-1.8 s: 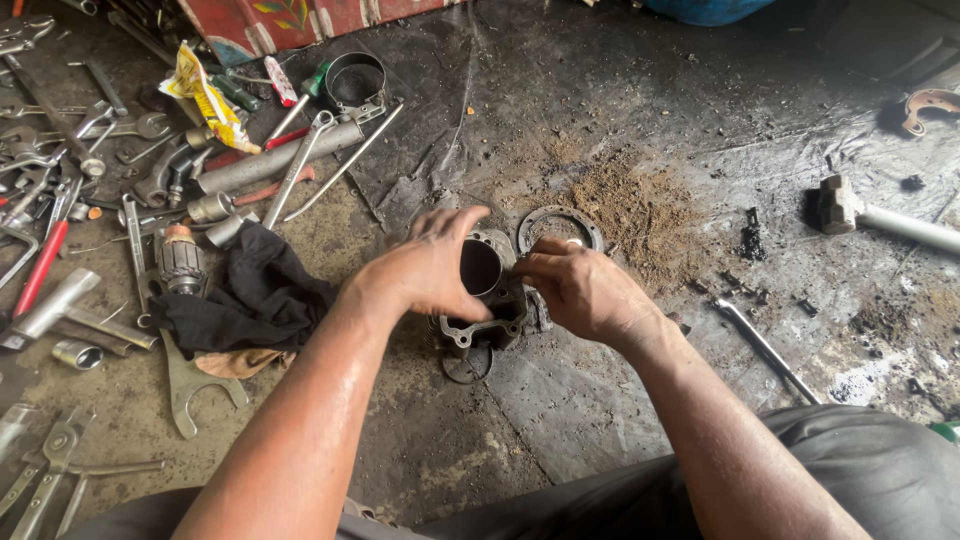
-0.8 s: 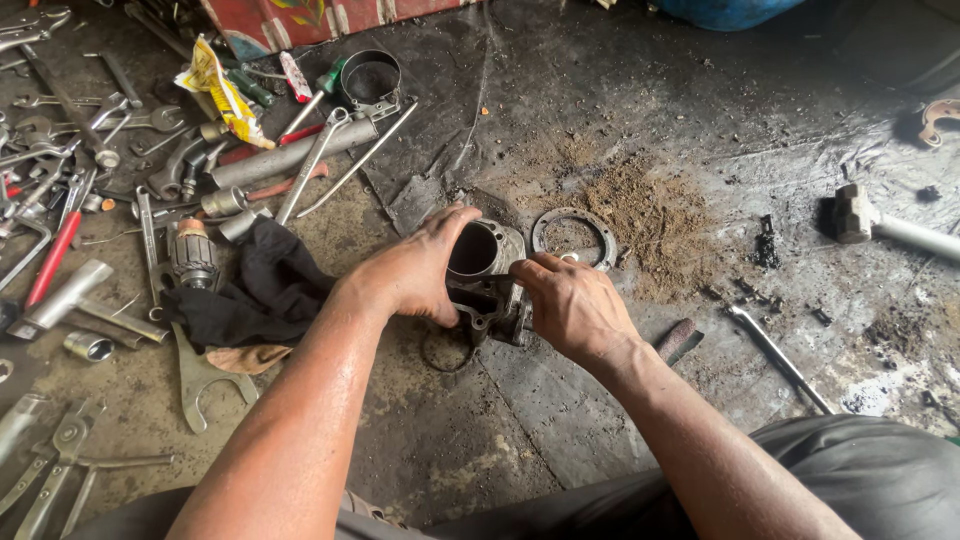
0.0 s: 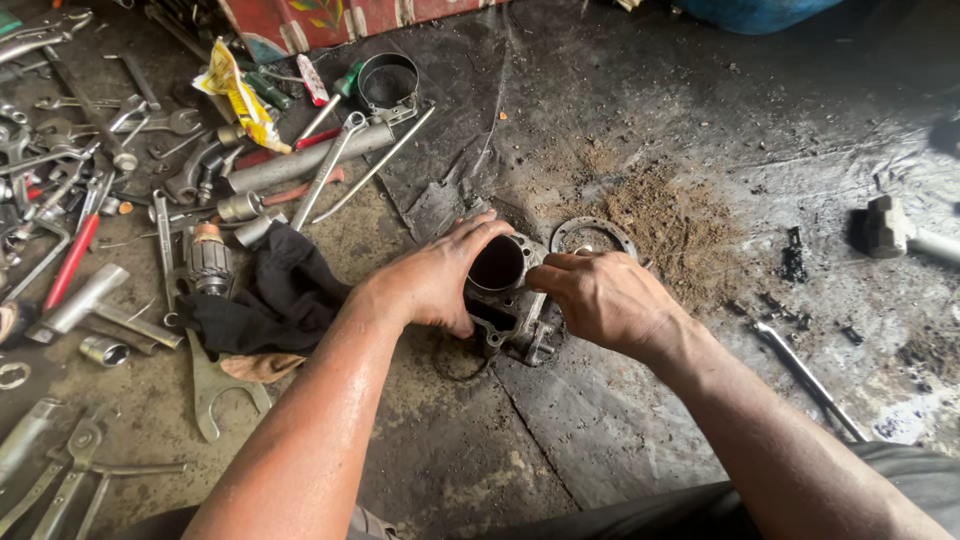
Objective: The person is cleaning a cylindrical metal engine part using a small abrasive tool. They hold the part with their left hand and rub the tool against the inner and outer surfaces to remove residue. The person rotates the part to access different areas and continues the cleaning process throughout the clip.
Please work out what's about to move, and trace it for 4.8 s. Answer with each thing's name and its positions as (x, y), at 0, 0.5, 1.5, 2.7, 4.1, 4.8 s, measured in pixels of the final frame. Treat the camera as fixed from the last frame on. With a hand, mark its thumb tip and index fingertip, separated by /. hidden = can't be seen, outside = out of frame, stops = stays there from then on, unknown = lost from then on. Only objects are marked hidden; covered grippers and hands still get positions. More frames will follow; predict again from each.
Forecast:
right hand: (560, 276)/(524, 282) (581, 270)/(527, 275) (565, 274)/(538, 285) (554, 273)/(532, 275) (563, 277)/(561, 294) (554, 298)/(542, 290)

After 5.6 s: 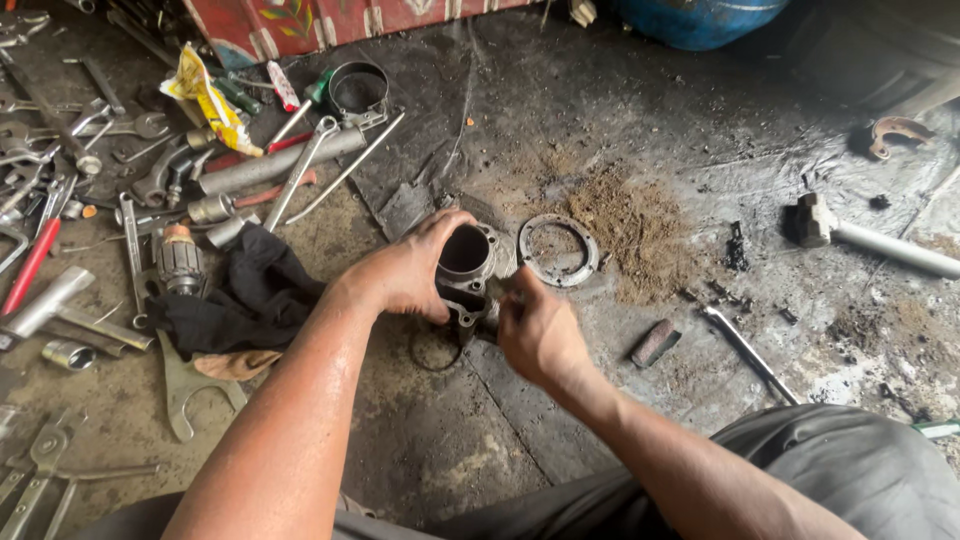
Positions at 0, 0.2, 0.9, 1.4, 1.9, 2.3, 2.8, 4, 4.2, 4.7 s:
small abrasive piece: (502, 291) (512, 284) (515, 279) (512, 284) (512, 322) (517, 302) (511, 283) (575, 277) (561, 284) (525, 302)
left hand: (446, 322)/(466, 212) (442, 322)/(466, 214) (442, 325)/(468, 217) (442, 322)/(468, 216) (443, 320)/(469, 217) (444, 323)/(470, 217) (446, 328)/(460, 216) (472, 307)/(457, 214) stops
right hand: (515, 295)/(510, 291) (518, 285)/(512, 283) (524, 282)/(510, 280) (524, 281)/(515, 274) (522, 300)/(510, 307) (505, 315)/(498, 317) (541, 289)/(522, 285) (561, 261)/(554, 258) (510, 315)/(519, 313) (514, 328)/(514, 331)

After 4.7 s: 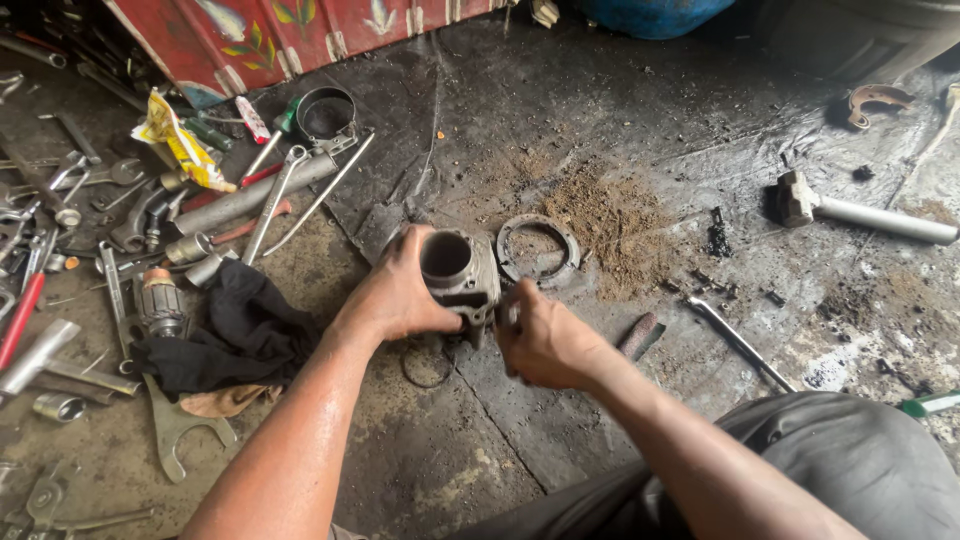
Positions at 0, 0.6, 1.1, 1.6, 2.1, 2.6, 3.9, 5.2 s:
small abrasive piece: (507, 314) (489, 250) (486, 271) (474, 266) (479, 264) (478, 249) (494, 259) (470, 298)
left hand: (460, 328)/(428, 229) (441, 333)/(431, 227) stops
right hand: (498, 341)/(499, 344) (499, 253)/(492, 249) (497, 266)/(499, 264) (487, 270)/(492, 279) (490, 258)/(487, 266) (484, 251)/(482, 243) (501, 252)/(499, 261) (486, 287)/(487, 304)

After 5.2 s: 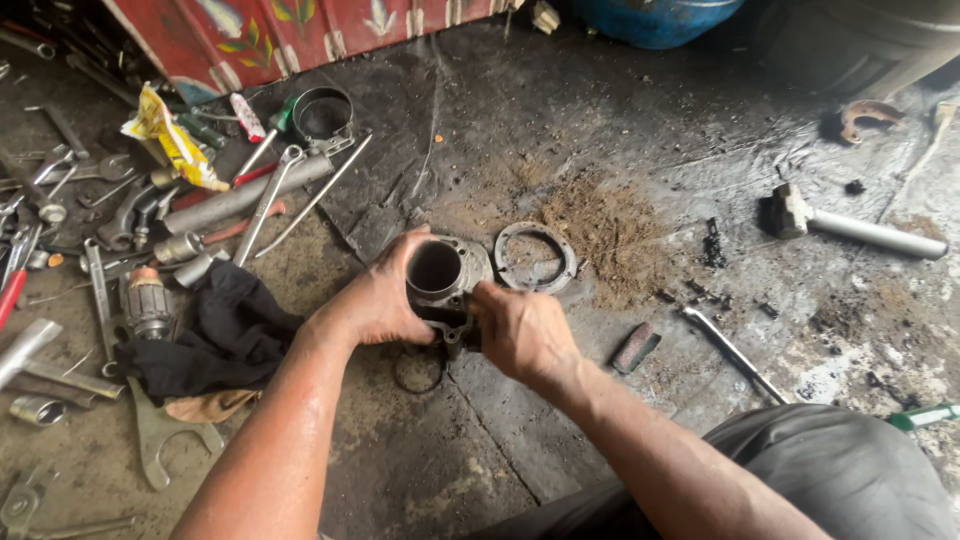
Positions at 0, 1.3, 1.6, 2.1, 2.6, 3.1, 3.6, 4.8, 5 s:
small abrasive piece: (468, 301) (476, 296) (473, 299) (472, 291) (475, 291) (493, 323) (483, 307) (480, 283) (506, 276)
right hand: (484, 291)/(485, 308) (487, 279)/(491, 299) (478, 283)/(490, 301) (477, 288)/(491, 300) (478, 291)/(494, 305) (495, 317)/(504, 329) (490, 307)/(501, 318) (488, 275)/(497, 292) (519, 268)/(514, 273)

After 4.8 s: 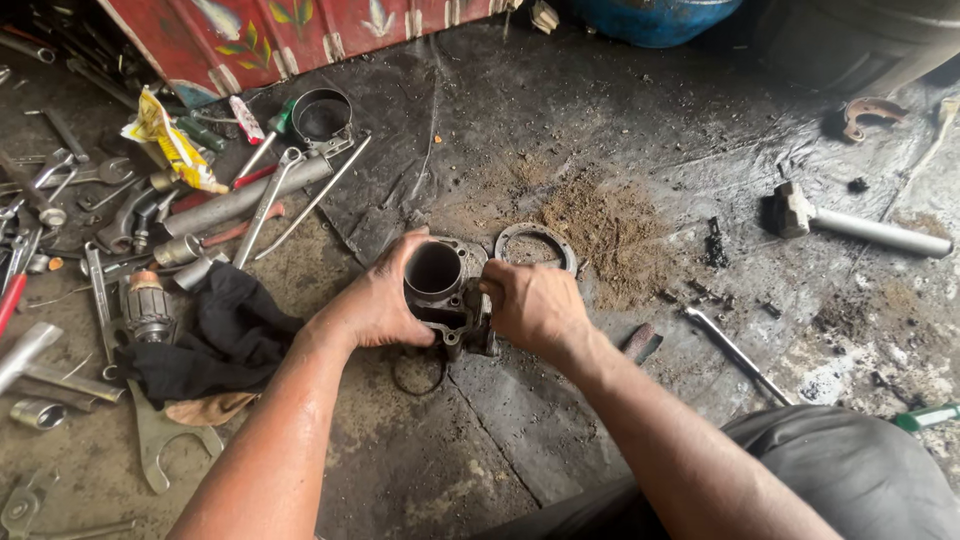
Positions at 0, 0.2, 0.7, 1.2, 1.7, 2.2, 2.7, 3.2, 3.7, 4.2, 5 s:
small abrasive piece: (478, 287) (505, 279) (483, 279) (490, 269) (473, 281) (472, 272) (477, 280) (477, 278) (469, 274) (467, 311) (465, 269)
left hand: (433, 340)/(423, 224) (437, 347)/(425, 238) (459, 330)/(415, 232) (436, 334)/(431, 221) stops
right hand: (486, 278)/(495, 295) (517, 270)/(512, 275) (492, 278)/(499, 287) (496, 270)/(501, 282) (480, 276)/(484, 284) (481, 271)/(487, 278) (486, 276)/(494, 291) (485, 273)/(493, 288) (483, 269)/(477, 270) (475, 303)/(471, 310) (492, 276)/(471, 265)

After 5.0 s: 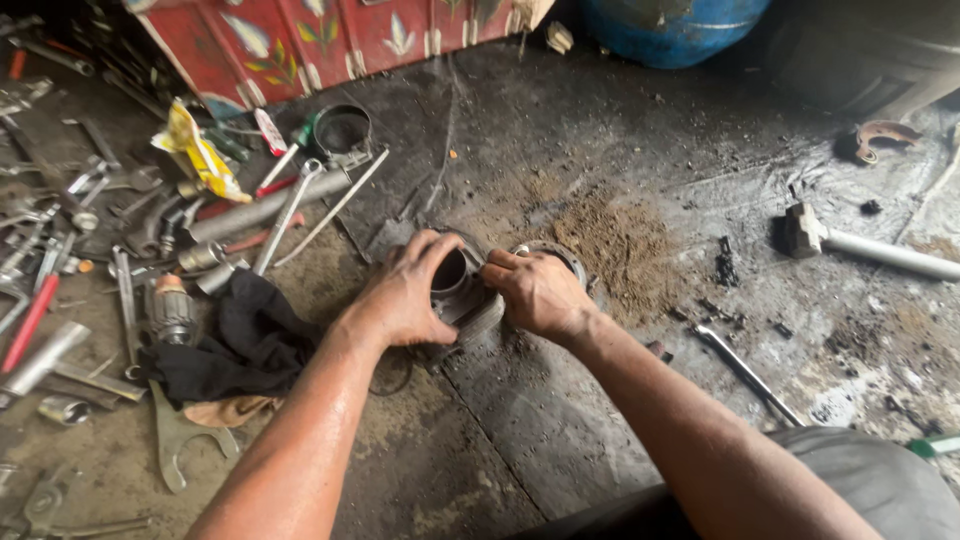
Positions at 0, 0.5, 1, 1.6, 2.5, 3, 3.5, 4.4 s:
metal engine cylinder block: (461, 293) (463, 291) (466, 298) (468, 305) (463, 307) stops
small abrasive piece: (482, 279) (479, 302) (536, 320) (496, 280) (482, 283) (498, 265) (486, 274) (477, 280)
left hand: (450, 342)/(457, 238) (454, 342)/(458, 237) (491, 326)/(427, 248) (479, 363)/(435, 240) (466, 364)/(434, 244) (479, 363)/(432, 243) stops
right hand: (508, 286)/(488, 275) (490, 300)/(484, 299) (543, 327)/(546, 332) (498, 285)/(494, 277) (487, 295)/(485, 292) (496, 271)/(496, 267) (497, 272)/(491, 273) (486, 272)/(472, 270)

